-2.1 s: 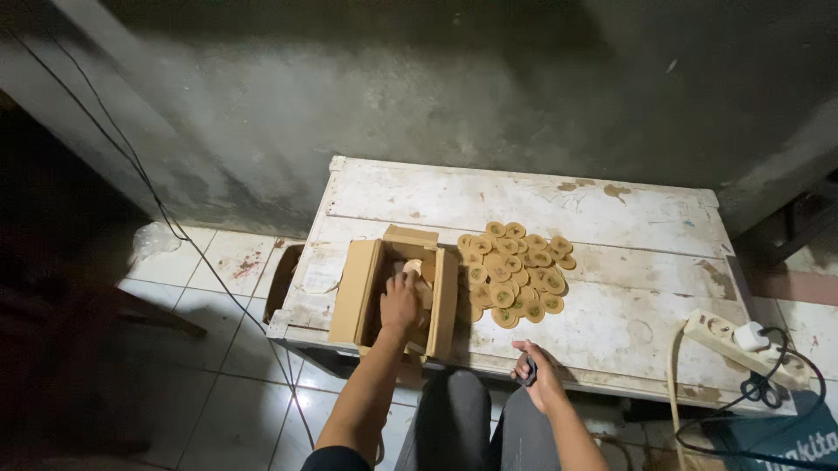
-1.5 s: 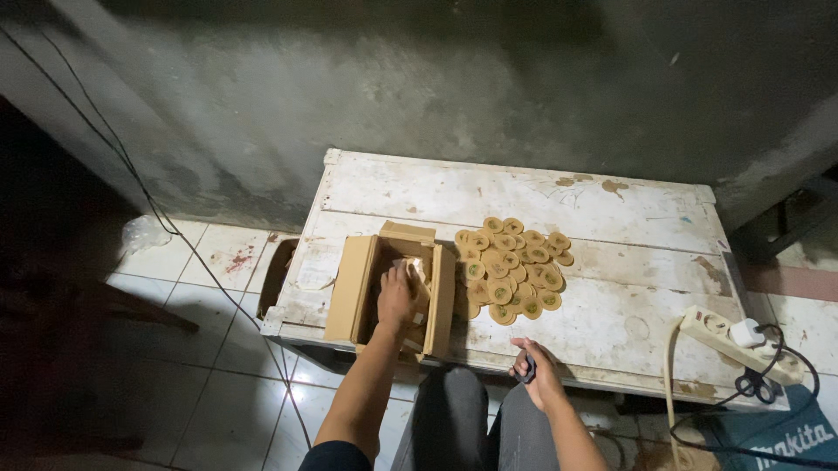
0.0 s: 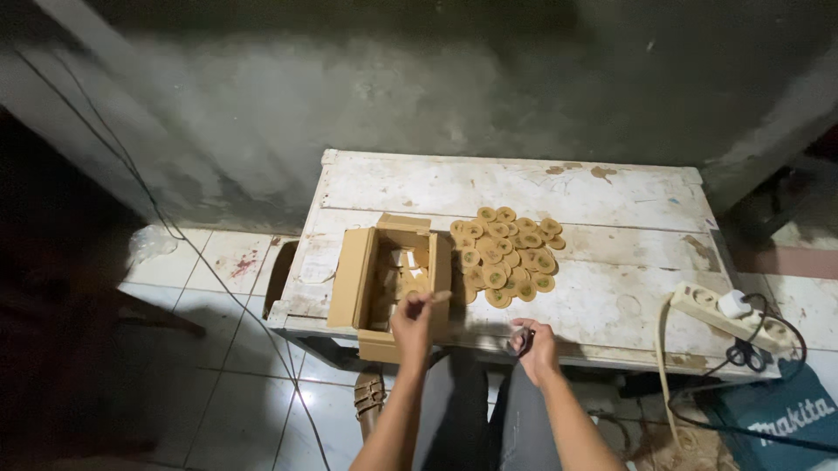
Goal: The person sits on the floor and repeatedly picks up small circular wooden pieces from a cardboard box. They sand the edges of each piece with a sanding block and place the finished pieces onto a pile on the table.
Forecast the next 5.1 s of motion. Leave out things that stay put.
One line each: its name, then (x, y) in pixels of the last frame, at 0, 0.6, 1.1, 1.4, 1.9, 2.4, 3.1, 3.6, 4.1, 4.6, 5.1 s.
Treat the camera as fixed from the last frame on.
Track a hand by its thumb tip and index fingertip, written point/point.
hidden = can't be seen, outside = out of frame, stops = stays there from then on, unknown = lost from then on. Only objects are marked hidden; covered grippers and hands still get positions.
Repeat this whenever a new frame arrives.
dark gray sanding pad: (525, 341) (539, 313) (519, 326) (530, 307) (528, 313) (532, 315) (534, 319) (538, 313) (531, 302) (532, 309) (533, 311)
small round wooden disc: (437, 297) (496, 313) (497, 303) (501, 299) (501, 307) (502, 304) (503, 308) (505, 310) (500, 302) stops
left hand: (437, 298)/(434, 296) (490, 314)/(484, 302) (493, 308)/(484, 294) (499, 311)/(489, 286) (496, 310)/(492, 290) (498, 307)/(495, 282) (499, 313)/(495, 286) (504, 313)/(499, 285) (499, 305)/(497, 279) (494, 301)/(494, 277) (494, 300)/(497, 277)
right hand: (532, 320)/(514, 321) (545, 325)/(538, 321) (522, 354)/(509, 325) (520, 313)/(530, 297) (518, 312)/(518, 299) (513, 304)/(516, 301) (516, 314)/(516, 311) (521, 304)/(520, 320) (516, 294)/(519, 316) (511, 301)/(509, 301) (514, 306)/(514, 304)

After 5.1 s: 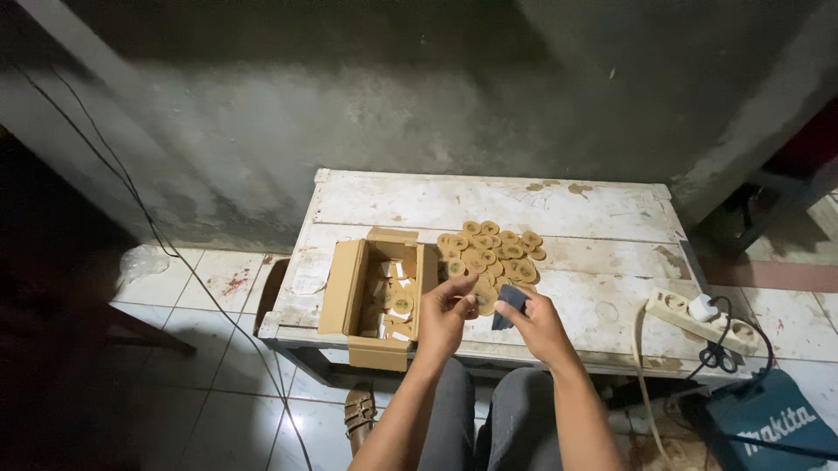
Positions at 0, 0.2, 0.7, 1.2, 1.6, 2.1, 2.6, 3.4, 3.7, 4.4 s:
dark gray sanding pad: (508, 304) (513, 299) (507, 300) (506, 297) (507, 296) (508, 297) (507, 298) (516, 294) (520, 289) (523, 287)
left hand: (473, 296)/(476, 275) (481, 301)/(483, 278) (476, 303)/(480, 281) (480, 305)/(484, 284) (482, 306)/(485, 287) (477, 300)/(478, 279) (486, 295)/(482, 289) (486, 286)/(476, 283) (489, 289)/(483, 278) (497, 294)/(490, 284)
right hand: (491, 299)/(491, 298) (498, 293)/(500, 311) (498, 298)/(513, 325) (497, 295)/(511, 323) (498, 291)/(511, 319) (496, 293)/(505, 316) (493, 295)/(505, 318) (503, 289)/(510, 291) (505, 285)/(512, 280) (513, 281)/(519, 278)

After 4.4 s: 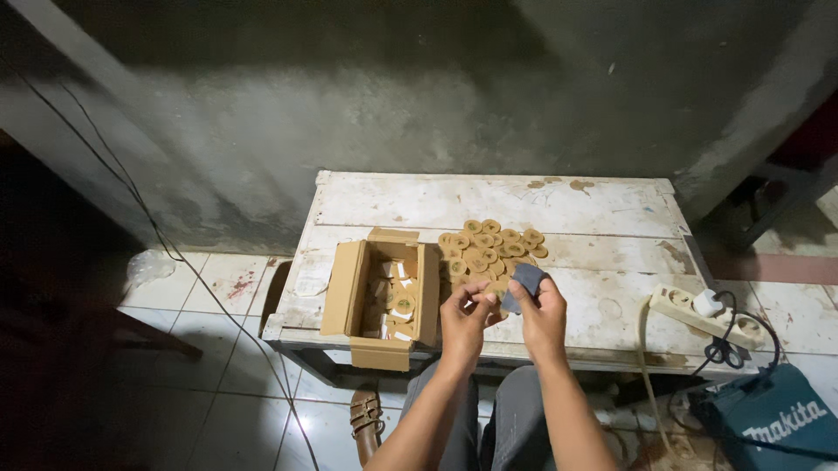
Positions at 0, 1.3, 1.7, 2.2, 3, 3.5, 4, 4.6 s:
dark gray sanding pad: (522, 285) (520, 290) (518, 294) (524, 288) (523, 286) (518, 287) (507, 301) (519, 293)
right hand: (512, 279)/(518, 276) (501, 285)/(507, 298) (504, 287)/(511, 291) (513, 286)/(523, 284) (510, 285)/(521, 275) (504, 285)/(515, 268) (492, 304)/(498, 272) (512, 282)/(516, 264)

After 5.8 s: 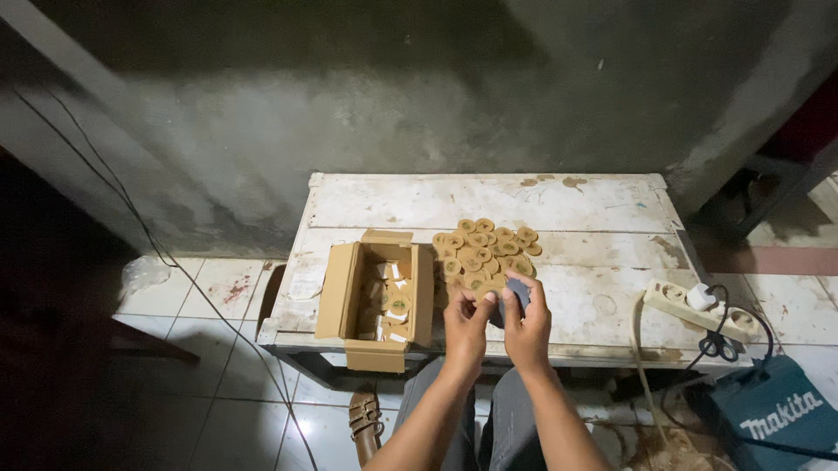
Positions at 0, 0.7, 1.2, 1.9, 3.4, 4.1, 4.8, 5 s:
dark gray sanding pad: (512, 300) (503, 298) (498, 302) (508, 303) (519, 303) (495, 308) (500, 308) (492, 311)
left hand: (495, 293)/(489, 298) (484, 289)/(480, 296) (480, 290)/(477, 294) (484, 286)/(482, 294) (483, 291)/(474, 298) (475, 287)/(471, 302) stops
right hand: (508, 287)/(509, 272) (497, 287)/(497, 272) (496, 287)/(495, 274) (506, 289)/(502, 273) (515, 296)/(513, 285) (491, 329)/(487, 311) (494, 322)/(491, 310) (486, 334)/(481, 316)

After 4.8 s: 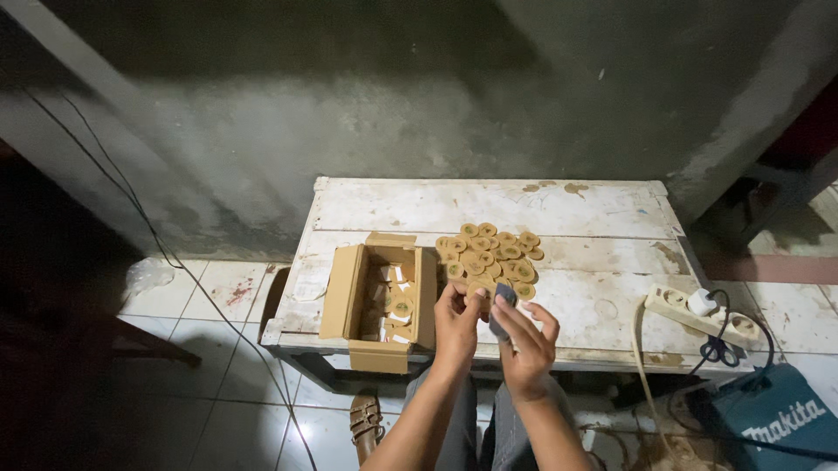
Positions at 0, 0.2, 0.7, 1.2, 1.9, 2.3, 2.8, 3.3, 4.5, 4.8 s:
dark gray sanding pad: (503, 307) (495, 311) (502, 305) (520, 294) (502, 320) (496, 325) (496, 327) (497, 317) (490, 315) (498, 329)
right hand: (497, 322)/(494, 310) (489, 333)/(484, 315) (491, 325)/(500, 304) (534, 293)/(529, 276) (504, 332)/(495, 311) (509, 335)/(488, 315) (498, 338)/(490, 315) (491, 321)/(490, 304) (489, 338)/(482, 309) (495, 317)/(492, 307)

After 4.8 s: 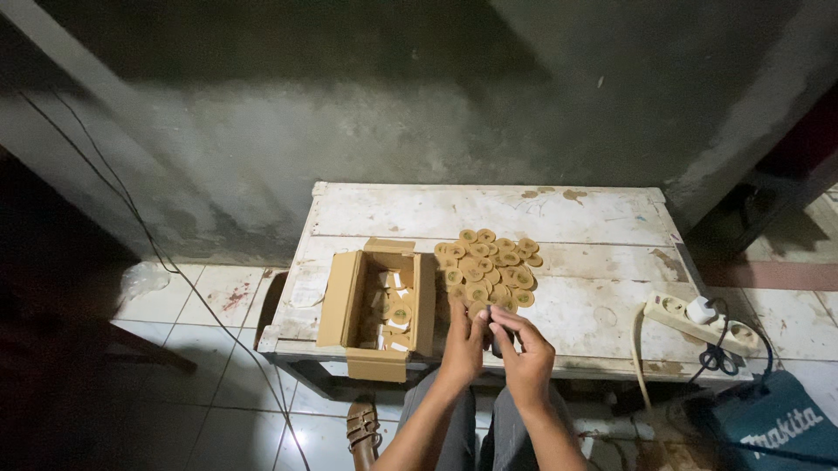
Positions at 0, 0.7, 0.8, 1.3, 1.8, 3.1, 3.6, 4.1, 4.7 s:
dark gray sanding pad: (499, 338) (501, 325) (501, 323) (501, 329) (507, 317) (500, 323) (495, 328) (499, 316) (498, 312)
left hand: (482, 311)/(479, 292) (480, 312)/(475, 295) (481, 313)/(477, 301) (480, 313)/(475, 327) (493, 315)/(490, 322) (476, 311)/(474, 331) (473, 304)/(474, 323) (481, 306)/(484, 317) (480, 300)/(485, 319)
right hand: (496, 325)/(492, 315) (497, 319)/(494, 309) (498, 318)/(493, 312) (495, 323)/(490, 309) (505, 314)/(497, 311) (493, 316)/(492, 303) (489, 322)/(493, 305) (491, 305)/(489, 301) (489, 299)/(485, 299)

